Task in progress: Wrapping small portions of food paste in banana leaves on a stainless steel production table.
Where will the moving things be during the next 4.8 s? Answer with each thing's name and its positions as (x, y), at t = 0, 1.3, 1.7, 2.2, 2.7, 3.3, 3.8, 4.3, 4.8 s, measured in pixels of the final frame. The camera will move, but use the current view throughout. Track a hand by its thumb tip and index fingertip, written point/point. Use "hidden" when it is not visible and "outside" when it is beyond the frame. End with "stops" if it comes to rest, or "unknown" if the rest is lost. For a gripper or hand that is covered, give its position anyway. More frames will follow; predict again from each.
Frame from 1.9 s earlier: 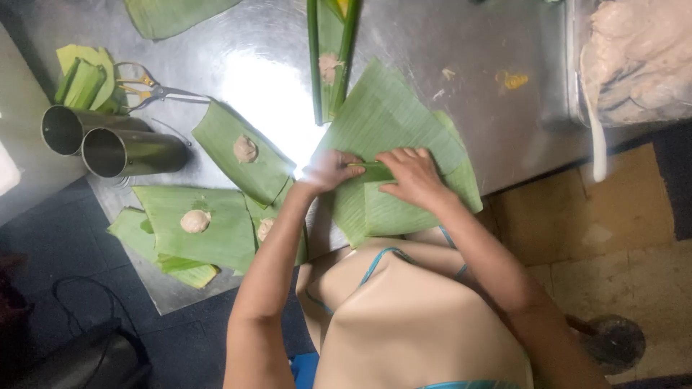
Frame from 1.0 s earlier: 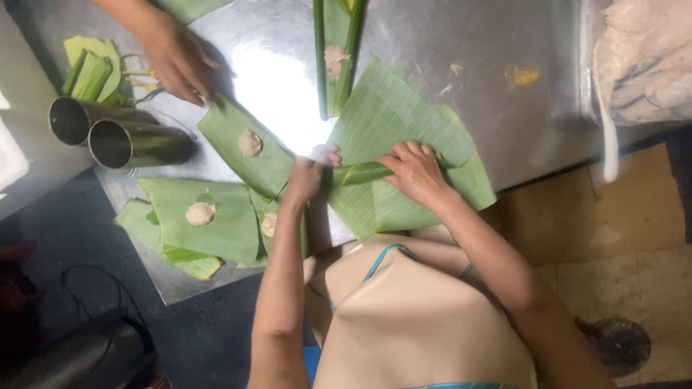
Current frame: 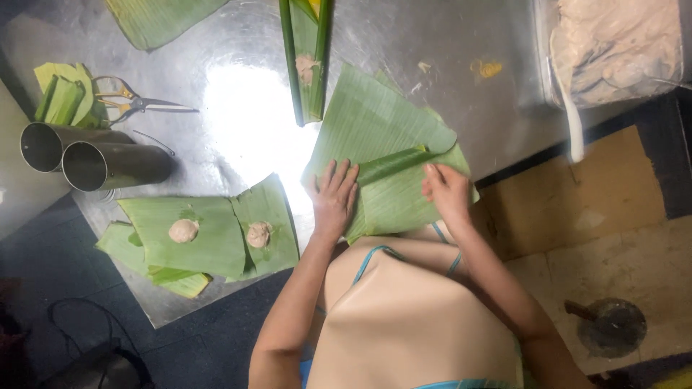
banana leaf parcel: (381, 157) (362, 156) (364, 149) (372, 135) (372, 132) (372, 133) (375, 128) (379, 123) (378, 121)
left hand: (355, 184)/(358, 167) (337, 216)/(334, 202) (345, 168)/(343, 172) (360, 175)/(352, 151) (381, 177)/(370, 147) (371, 181)/(374, 170) (366, 162)/(372, 148) (368, 160)/(371, 140) (374, 162)/(375, 145)
right hand: (430, 167)/(426, 170) (367, 186)/(369, 151) (366, 181)/(374, 149) (371, 185)/(377, 156) (385, 186)/(377, 153) (386, 174)/(381, 153) (398, 159)/(400, 139) (407, 147)/(405, 137) (407, 149)/(405, 137)

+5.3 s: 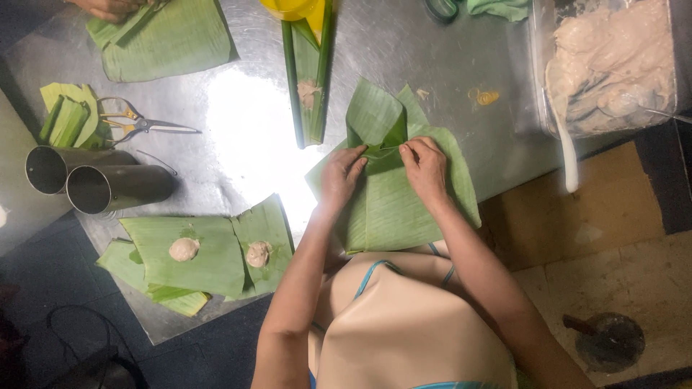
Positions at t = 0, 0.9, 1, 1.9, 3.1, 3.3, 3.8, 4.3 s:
banana leaf parcel: (378, 140) (376, 142) (375, 144) (361, 138) (361, 161) (359, 171) (360, 198) (354, 202)
left hand: (365, 159)/(367, 147) (378, 175)/(360, 151) (372, 175)/(359, 153) (349, 158)/(343, 150) (365, 156)/(368, 144) (367, 167)/(371, 156) (384, 210)/(387, 182) (351, 200)/(366, 189)
right hand: (402, 147)/(401, 147) (396, 141)/(399, 137) (396, 142)/(401, 133) (376, 153)/(378, 142) (428, 146)/(416, 131) (395, 172)/(376, 157) (397, 212)/(401, 166) (374, 246)/(390, 181)

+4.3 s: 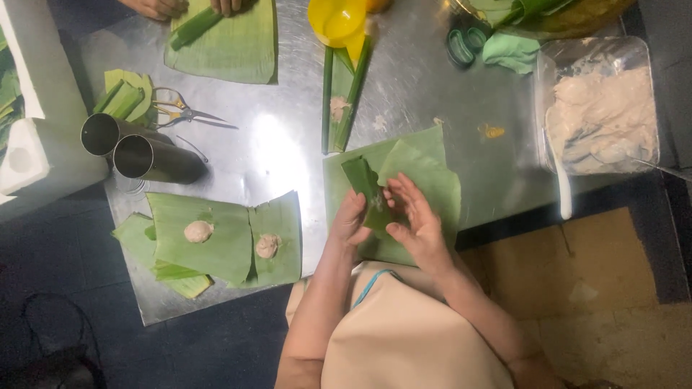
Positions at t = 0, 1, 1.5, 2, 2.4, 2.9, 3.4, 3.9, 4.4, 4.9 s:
banana leaf parcel: (369, 192) (370, 187) (368, 188) (334, 180) (328, 170) (335, 186) (351, 207) (347, 205) (354, 214) (335, 219)
curled banana leaf strip with paste: (339, 103) (339, 103) (339, 103) (339, 103) (339, 103) (339, 103) (339, 103) (327, 104) (319, 104) (319, 104)
light green cloth: (509, 52) (509, 52) (509, 52) (509, 52) (509, 52) (509, 52) (509, 52) (509, 52) (509, 52) (490, 56)
left hand: (366, 193)/(380, 186) (376, 189)/(375, 183) (373, 191)/(373, 183) (333, 174)/(333, 166) (326, 165)/(326, 158) (333, 178)/(333, 172) (350, 202)/(354, 191) (347, 200)/(357, 201) (355, 207)/(366, 205) (328, 214)/(341, 217)
right hand: (383, 228)/(404, 175) (377, 218)/(375, 194) (370, 228)/(373, 217) (476, 111)/(505, 87) (481, 156)/(513, 133) (520, 186)/(544, 167) (418, 139)/(422, 126) (335, 134)/(353, 106) (495, 89)/(516, 59) (507, 49)/(504, 47)

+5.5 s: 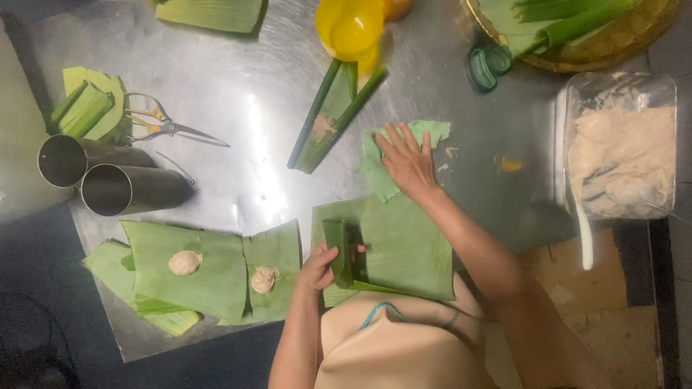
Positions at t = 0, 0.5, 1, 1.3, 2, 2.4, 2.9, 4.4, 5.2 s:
banana leaf parcel: (338, 253) (337, 252) (336, 252) (338, 243) (370, 199) (388, 235) (387, 261) (369, 221) (400, 223)
light green cloth: (398, 157) (405, 103) (437, 153) (472, 86) (490, 92) stops
left hand: (341, 248)/(351, 236) (337, 249)/(353, 239) (339, 248)/(349, 237) (340, 238)/(351, 228) (371, 194)/(375, 185) (382, 227)/(396, 213) (391, 268)/(410, 243) (364, 212)/(379, 196) (384, 222)/(381, 203)
right hand: (384, 155)/(377, 135) (424, 92)/(419, 98) (440, 167)/(424, 156) (472, 100)/(461, 90) (415, 230)/(416, 206) (462, 271)/(403, 230) (404, 259)/(408, 247) (423, 269)/(406, 260) (420, 208)/(416, 203)

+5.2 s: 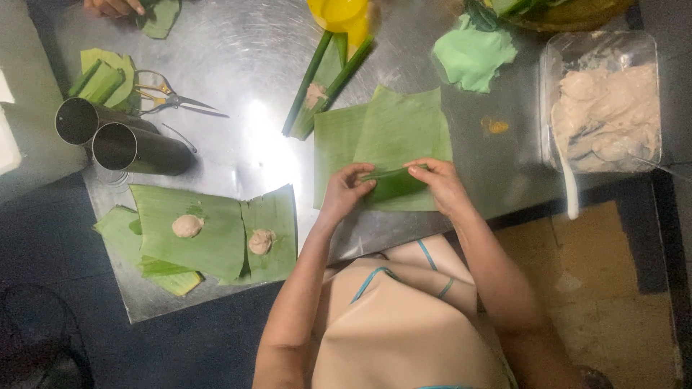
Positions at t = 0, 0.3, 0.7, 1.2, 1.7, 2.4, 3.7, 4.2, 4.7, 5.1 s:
banana leaf parcel: (391, 184) (391, 183) (385, 186) (384, 187) (382, 185) (393, 179) (374, 185) (407, 176) (409, 215) (356, 284)
left hand: (376, 182)/(373, 165) (373, 183)/(377, 173) (387, 198)/(378, 178) (388, 200)/(372, 182) (387, 202)/(369, 183) (388, 199)/(371, 182) (370, 177)/(377, 175) (404, 166)/(409, 160) (405, 208)/(413, 201) (359, 276)/(374, 272)
right hand: (410, 168)/(407, 164) (402, 152)/(410, 166) (378, 156)/(368, 135) (356, 169)/(353, 142) (354, 172)/(349, 145) (417, 194)/(430, 184) (479, 123)/(487, 120) (431, 175)/(430, 171) (400, 192)/(399, 193) (519, 287)/(513, 286)

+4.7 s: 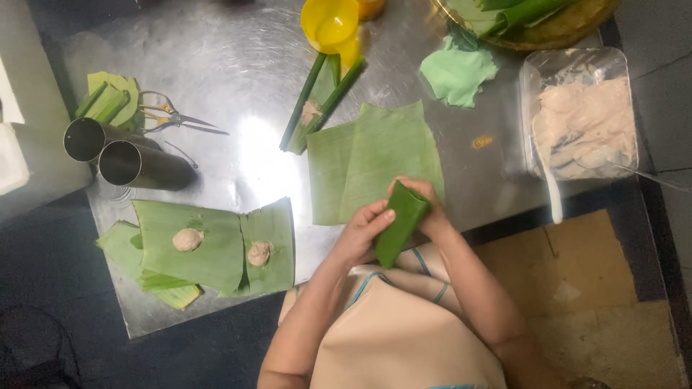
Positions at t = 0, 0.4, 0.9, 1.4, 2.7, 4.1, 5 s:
banana leaf parcel: (400, 221) (349, 286) (365, 235) (373, 182) (415, 168) (232, 135) (232, 135)
stack of flat banana leaf sheets: (376, 162) (376, 162) (376, 162) (376, 162) (385, 170) (411, 161) (411, 161)
curled banana leaf strip with paste: (314, 107) (314, 107) (314, 107) (314, 107) (314, 107) (323, 127) (392, 193)
yellow rubber band: hidden (456, 271) (408, 235) (373, 182) (414, 165) hidden hidden
left hand: (395, 215)/(403, 208) (352, 278)/(365, 274) (364, 232)/(369, 221) (361, 182)/(355, 178) (349, 216)/(338, 206) (341, 166)/(336, 158) (376, 208)/(382, 207)
right hand: (390, 200)/(390, 200) (502, 284)/(497, 284) (491, 222)/(426, 197) (397, 197)/(394, 189) (410, 178)/(437, 139) (343, 155)/(350, 136) (416, 199)/(406, 182)

